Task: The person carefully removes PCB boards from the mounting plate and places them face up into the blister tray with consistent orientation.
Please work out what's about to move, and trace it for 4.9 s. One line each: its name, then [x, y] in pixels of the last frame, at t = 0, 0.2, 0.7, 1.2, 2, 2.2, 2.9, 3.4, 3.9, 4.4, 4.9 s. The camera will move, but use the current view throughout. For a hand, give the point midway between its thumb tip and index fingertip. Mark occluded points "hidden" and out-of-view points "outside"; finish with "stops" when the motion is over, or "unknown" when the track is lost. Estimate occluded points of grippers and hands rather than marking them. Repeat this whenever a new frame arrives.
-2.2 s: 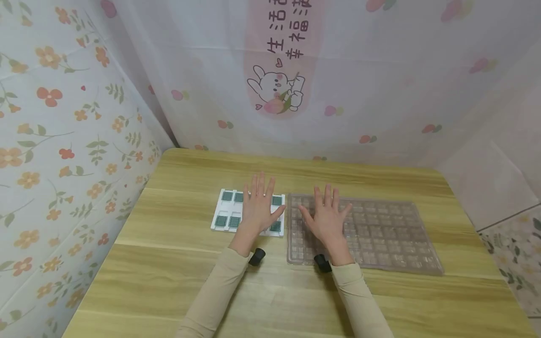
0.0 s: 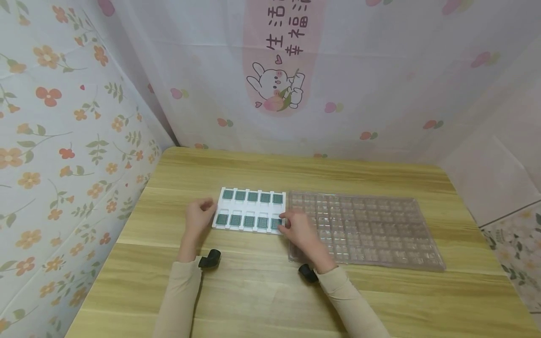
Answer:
small green square PCB: [276, 223] [276, 223] [276, 223] [276, 224] [277, 224] [277, 224] [279, 221] [285, 214] [291, 207] [294, 202] [295, 197]
right hand: [281, 224] [280, 225] [281, 226] [281, 226] [280, 226] [281, 226] [284, 223] [289, 217] [295, 209] [298, 205] [298, 199]

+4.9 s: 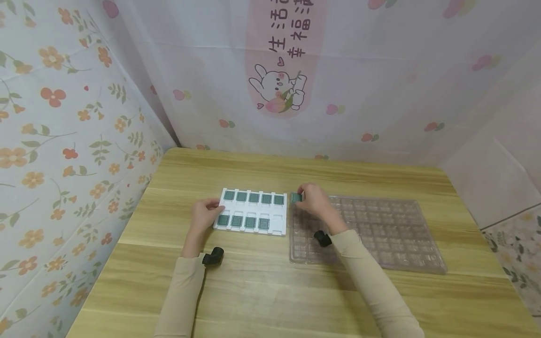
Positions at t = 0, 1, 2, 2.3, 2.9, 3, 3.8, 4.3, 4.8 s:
right hand: [300, 200] [302, 199] [302, 200] [302, 200] [301, 201] [300, 202] [294, 211] [281, 217] [271, 221]

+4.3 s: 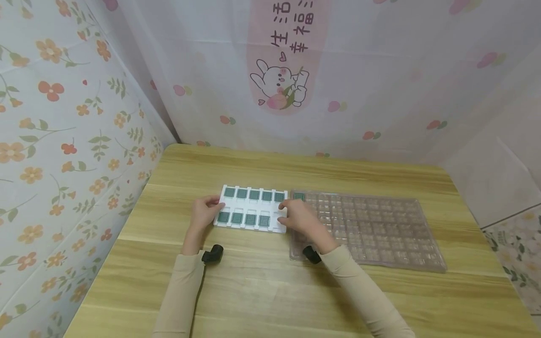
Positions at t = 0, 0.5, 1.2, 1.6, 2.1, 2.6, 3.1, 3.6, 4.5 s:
small green square PCB: [264, 221] [264, 221] [264, 221] [264, 220] [264, 221] [266, 220] [271, 216] [280, 210] [293, 204]
right hand: [281, 215] [271, 219] [267, 221] [266, 222] [266, 222] [269, 221] [274, 217] [282, 212] [293, 207]

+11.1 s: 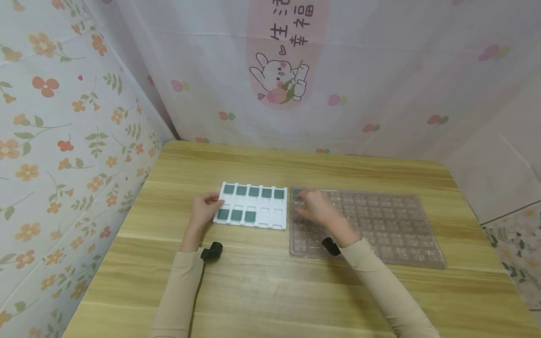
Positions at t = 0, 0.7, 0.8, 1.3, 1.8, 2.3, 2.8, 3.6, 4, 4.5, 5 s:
right hand: [299, 204] [290, 209] [288, 210] [282, 211] [275, 213] [268, 214] [262, 216] [255, 216] stops

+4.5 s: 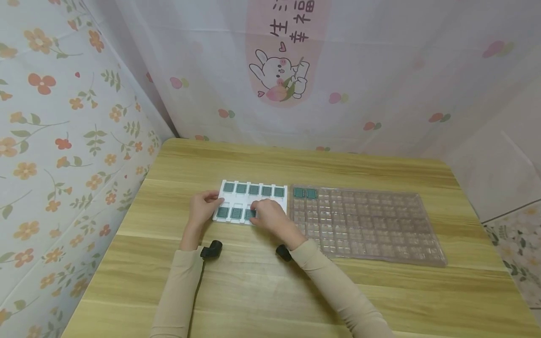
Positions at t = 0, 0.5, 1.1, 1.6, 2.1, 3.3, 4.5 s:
small green square PCB: [250, 214] [250, 214] [249, 214] [250, 214] [252, 213] [268, 205] [286, 201]
right hand: [253, 214] [253, 216] [253, 216] [254, 216] [256, 214] [271, 206] [290, 202]

